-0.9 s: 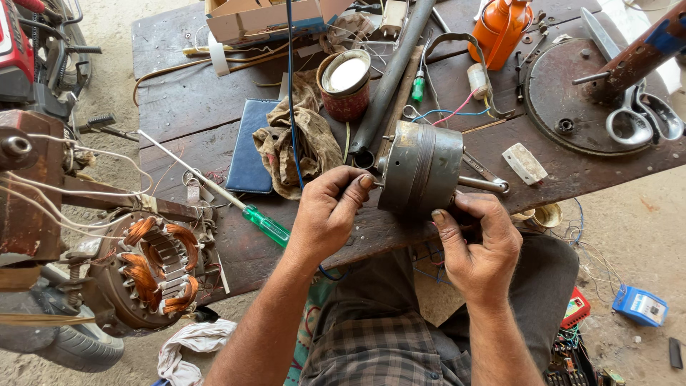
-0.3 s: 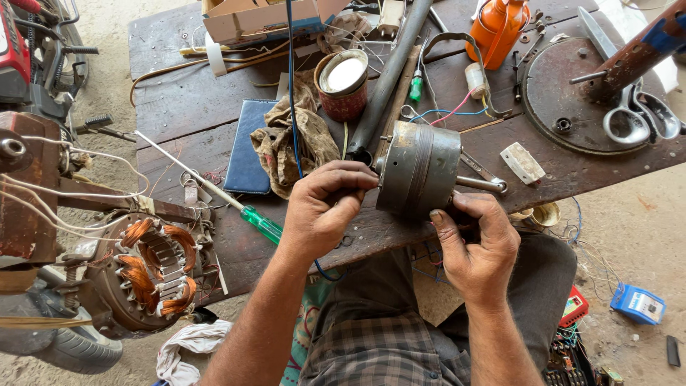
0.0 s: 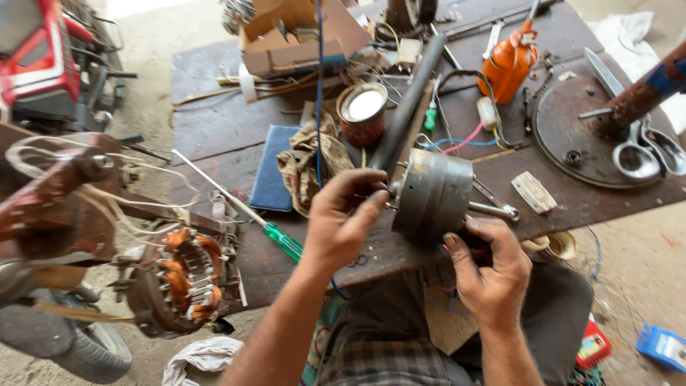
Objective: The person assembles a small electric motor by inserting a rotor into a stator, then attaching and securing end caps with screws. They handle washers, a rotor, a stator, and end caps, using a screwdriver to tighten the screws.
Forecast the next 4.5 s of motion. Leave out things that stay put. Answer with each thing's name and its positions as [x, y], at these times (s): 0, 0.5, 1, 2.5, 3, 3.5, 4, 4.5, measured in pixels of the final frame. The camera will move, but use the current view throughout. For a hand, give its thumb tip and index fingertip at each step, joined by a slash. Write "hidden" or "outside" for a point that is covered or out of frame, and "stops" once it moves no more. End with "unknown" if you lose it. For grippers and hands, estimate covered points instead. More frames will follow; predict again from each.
grey cylindrical electric motor with shaft: [433, 196] [435, 196] [434, 198] [447, 188] [458, 192] [454, 194] stops
left hand: [382, 199]/[383, 186] [396, 213]/[391, 204] [410, 218]/[383, 202] [423, 218]/[397, 197] [426, 219]/[400, 195] [424, 219]/[399, 207] [429, 223]/[407, 201] [409, 218]/[405, 205]
right hand: [449, 236]/[470, 227] [449, 239]/[469, 229] [450, 244]/[469, 231] [459, 241]/[477, 228] [464, 239]/[492, 233] [462, 243]/[490, 235] [460, 244]/[487, 234] [458, 243]/[483, 235]

